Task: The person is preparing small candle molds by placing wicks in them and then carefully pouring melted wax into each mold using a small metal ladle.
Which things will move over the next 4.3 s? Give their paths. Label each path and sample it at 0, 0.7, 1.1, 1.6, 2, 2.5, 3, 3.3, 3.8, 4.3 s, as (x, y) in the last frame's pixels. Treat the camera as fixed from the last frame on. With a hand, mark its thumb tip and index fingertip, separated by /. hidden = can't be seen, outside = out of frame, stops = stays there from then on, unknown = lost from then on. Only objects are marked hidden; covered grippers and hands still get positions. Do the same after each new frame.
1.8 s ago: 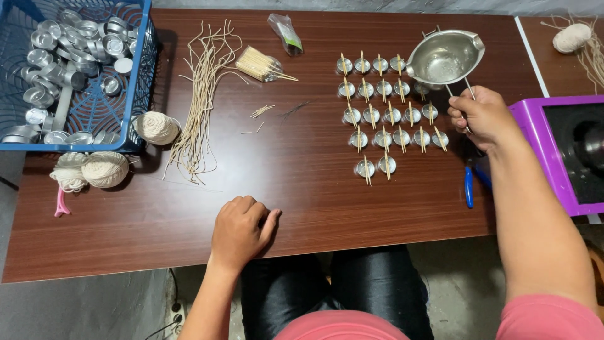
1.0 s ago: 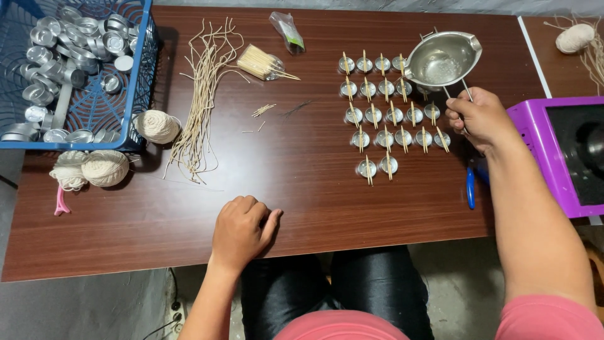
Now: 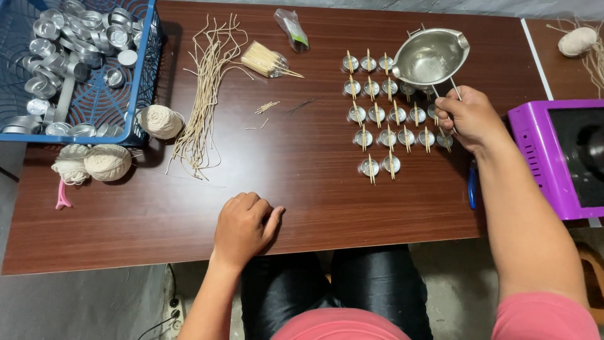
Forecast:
small steel pouring pot: (431, 58) (424, 60) (423, 59) (411, 55) (403, 56) (402, 57) (406, 56) (446, 59) (495, 95) (489, 99)
right hand: (438, 101)/(453, 102) (432, 102)/(445, 103) (434, 100)/(449, 101) (422, 98)/(435, 98) (412, 99)/(422, 96) (411, 100)/(422, 97) (418, 97)/(427, 96) (457, 104)/(473, 108) (499, 140)/(515, 143) (490, 141)/(505, 144)

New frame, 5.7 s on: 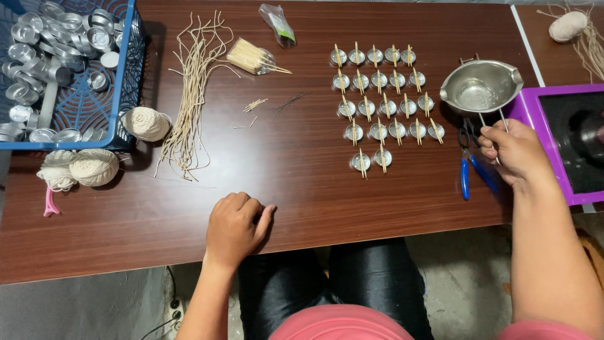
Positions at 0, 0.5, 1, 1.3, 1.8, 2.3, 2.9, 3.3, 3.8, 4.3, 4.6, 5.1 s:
small steel pouring pot: (481, 88) (468, 86) (464, 86) (466, 86) (468, 84) (449, 82) (443, 82) (443, 82) (445, 79) (427, 80) (421, 82) (418, 82)
right hand: (483, 130)/(498, 132) (473, 132)/(486, 134) (468, 132)/(481, 135) (471, 132)/(483, 134) (472, 129)/(487, 131) (457, 128)/(472, 129) (449, 128)/(464, 129) (449, 128)/(463, 129) (455, 125)/(470, 126) (436, 126)/(452, 127) (431, 127)/(446, 128) (428, 126)/(442, 129)

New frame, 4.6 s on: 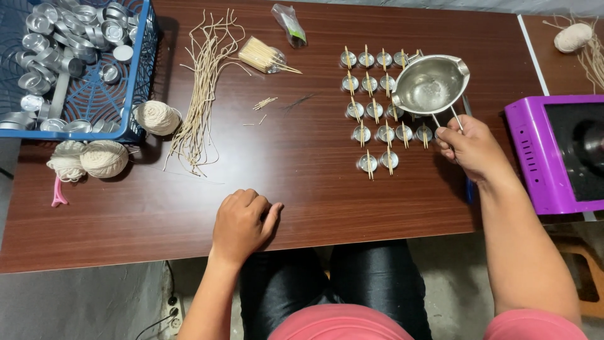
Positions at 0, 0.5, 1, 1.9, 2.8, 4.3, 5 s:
small steel pouring pot: (430, 86) (427, 86) (424, 86) (410, 83) (404, 84) (501, 120) (501, 124)
right hand: (438, 131)/(454, 132) (436, 130)/(449, 133) (434, 130)/(447, 133) (419, 127)/(429, 128) (414, 129)/(423, 130) (500, 167)/(517, 172) (498, 170)/(511, 176)

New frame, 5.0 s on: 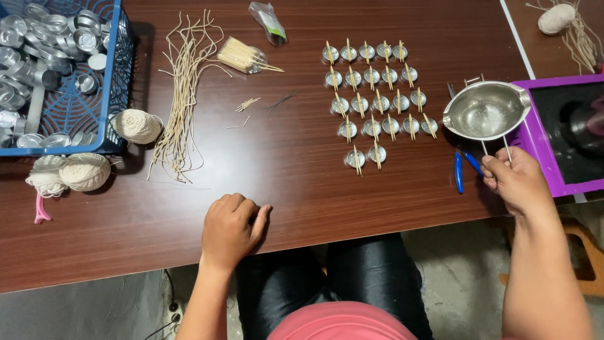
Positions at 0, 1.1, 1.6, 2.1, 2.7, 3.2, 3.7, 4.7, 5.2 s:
small steel pouring pot: (487, 111) (485, 110) (472, 107) (466, 107) (466, 107) (466, 103) (447, 102) (443, 103) (435, 102)
right hand: (487, 157)/(499, 163) (488, 156)/(504, 162) (473, 155)/(487, 159) (468, 154)/(479, 159) (469, 154)/(480, 159) (470, 152)/(487, 157) (451, 152)/(465, 156) (449, 151)/(464, 156) (444, 151)/(460, 155)

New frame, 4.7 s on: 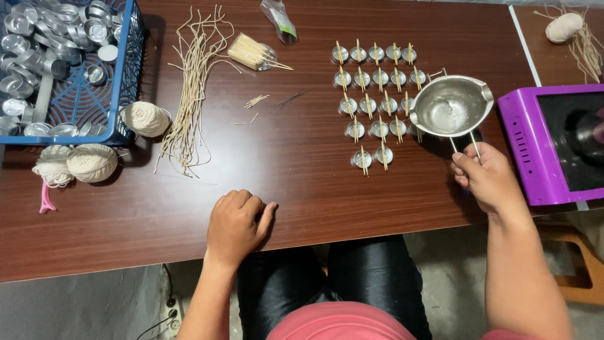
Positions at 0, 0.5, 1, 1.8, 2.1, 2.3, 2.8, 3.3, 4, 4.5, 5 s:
small steel pouring pot: (451, 107) (443, 106) (434, 107) (432, 107) (431, 107) (430, 107) (428, 107) (430, 107) (414, 104) (400, 105) (401, 105)
right hand: (455, 155)/(470, 160) (450, 155)/(466, 159) (442, 157)/(456, 162) (439, 156)/(452, 163) (439, 157)/(451, 163) (438, 156)/(450, 163) (437, 157)/(450, 163) (438, 156)/(451, 163) (424, 155)/(439, 160) (413, 157)/(420, 158) (414, 156)/(420, 158)

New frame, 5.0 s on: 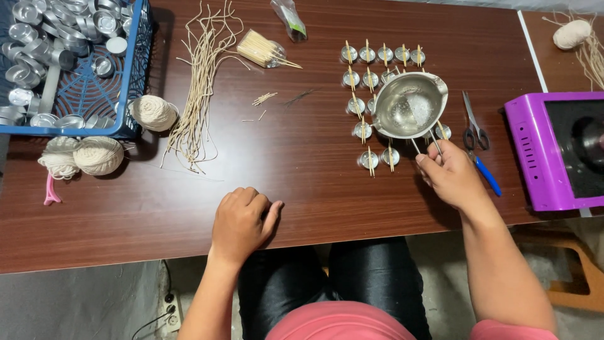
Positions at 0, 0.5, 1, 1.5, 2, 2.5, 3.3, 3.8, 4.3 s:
small steel pouring pot: (410, 107) (422, 118) (419, 139) (415, 142) (414, 142) (415, 141) (452, 140) (438, 144) (438, 144)
right hand: (420, 158)/(427, 161) (435, 171)/(451, 175) (430, 192)/(446, 201) (427, 194)/(442, 203) (427, 196)/(433, 201) (430, 194)/(435, 198) (455, 194)/(469, 204) (444, 196)/(457, 206) (443, 197)/(456, 207)

